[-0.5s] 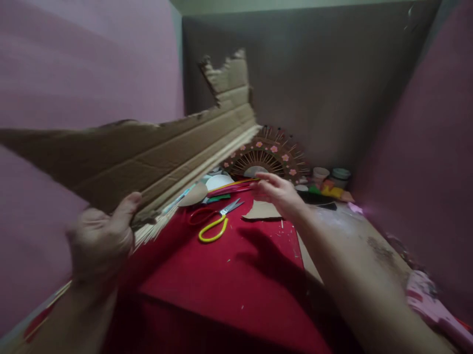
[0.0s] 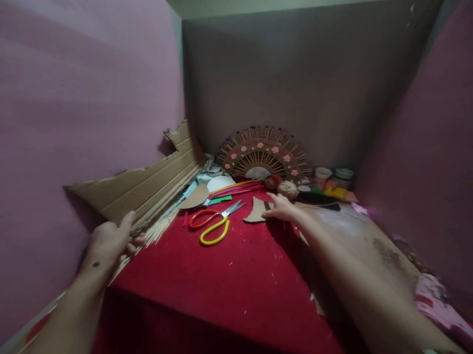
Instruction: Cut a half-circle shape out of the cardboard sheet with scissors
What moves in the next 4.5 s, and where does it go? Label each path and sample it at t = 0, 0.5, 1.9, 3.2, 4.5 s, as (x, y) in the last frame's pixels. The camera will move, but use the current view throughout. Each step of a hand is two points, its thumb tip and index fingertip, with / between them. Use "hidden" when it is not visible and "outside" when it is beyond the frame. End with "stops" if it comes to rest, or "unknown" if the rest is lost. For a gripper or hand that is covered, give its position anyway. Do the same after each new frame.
scissors with yellow and red handles: (220, 217) (220, 217) (220, 217) (220, 217) (229, 207)
small cardboard piece: (257, 211) (273, 195) (286, 227) (284, 206) (312, 203)
left hand: (139, 217)/(136, 234) (155, 217)/(144, 205) (281, 235)/(280, 230) (265, 197)/(259, 201) (229, 209)/(225, 204)
right hand: (262, 216)/(267, 193) (282, 193)/(282, 193) (297, 207)/(283, 206) (289, 223)/(291, 216) (298, 212)/(299, 213)

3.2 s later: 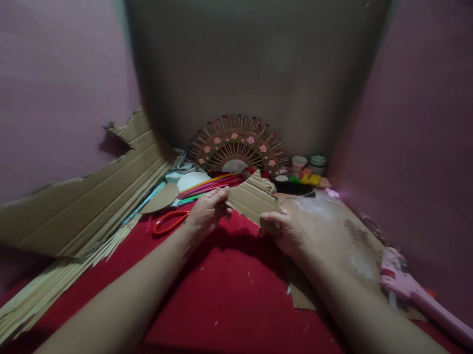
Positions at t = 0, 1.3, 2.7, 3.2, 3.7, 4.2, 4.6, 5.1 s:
scissors with yellow and red handles: (174, 220) (191, 207) (256, 222) (256, 223) (259, 226) (256, 225) (254, 227) (252, 224)
small cardboard piece: (253, 200) (282, 193) (300, 191) (298, 193) (303, 196) (302, 196) stops
left hand: (234, 192)/(230, 197) (199, 208)/(194, 203) (255, 227)/(254, 227) (254, 233)/(254, 231) (251, 237)/(251, 217) (250, 234)/(252, 228) (245, 236)/(247, 235) (246, 232)/(248, 225)
right hand: (262, 217)/(264, 210) (270, 204)/(272, 206) (282, 191)/(283, 192) (279, 192)/(281, 195) (274, 196)/(278, 194) (273, 200)/(276, 196) (270, 200)/(274, 198) (270, 202)/(272, 198)

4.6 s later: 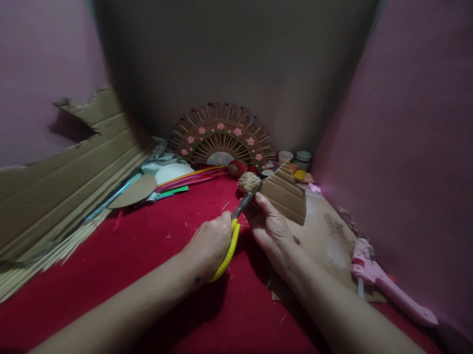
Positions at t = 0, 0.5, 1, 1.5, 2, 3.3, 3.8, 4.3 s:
small cardboard piece: (284, 193) (282, 192) (280, 193) (281, 191) (277, 191) (273, 191) stops
left hand: (227, 232)/(229, 230) (228, 228)/(231, 220) (227, 229)/(228, 227) (228, 231)/(229, 228) (228, 228)/(227, 210) (228, 228)/(229, 210) (225, 233)/(227, 217) (225, 232)/(225, 229)

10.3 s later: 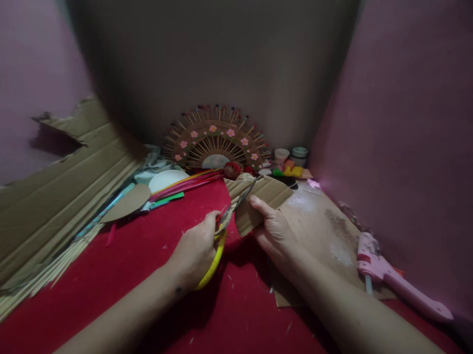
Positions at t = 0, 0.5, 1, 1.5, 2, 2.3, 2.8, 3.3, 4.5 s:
scissors with yellow and red handles: (221, 231) (221, 229) (221, 235) (219, 237) (212, 223) (209, 216) (206, 217) (214, 227) (217, 229)
small cardboard piece: (262, 201) (260, 201) (260, 201) (260, 202) (259, 201) (257, 203) (257, 204) stops
left hand: (219, 233)/(221, 216) (218, 232)/(222, 233) (215, 236)/(218, 242) (215, 239)/(219, 242) unknown
right hand: (250, 198)/(254, 189) (249, 198)/(251, 191) (248, 199)/(252, 189) (248, 199)/(253, 190) (247, 200)/(253, 190) (246, 202)/(251, 196) (247, 203)/(250, 193) (246, 204)/(248, 195) (242, 205)/(246, 194)

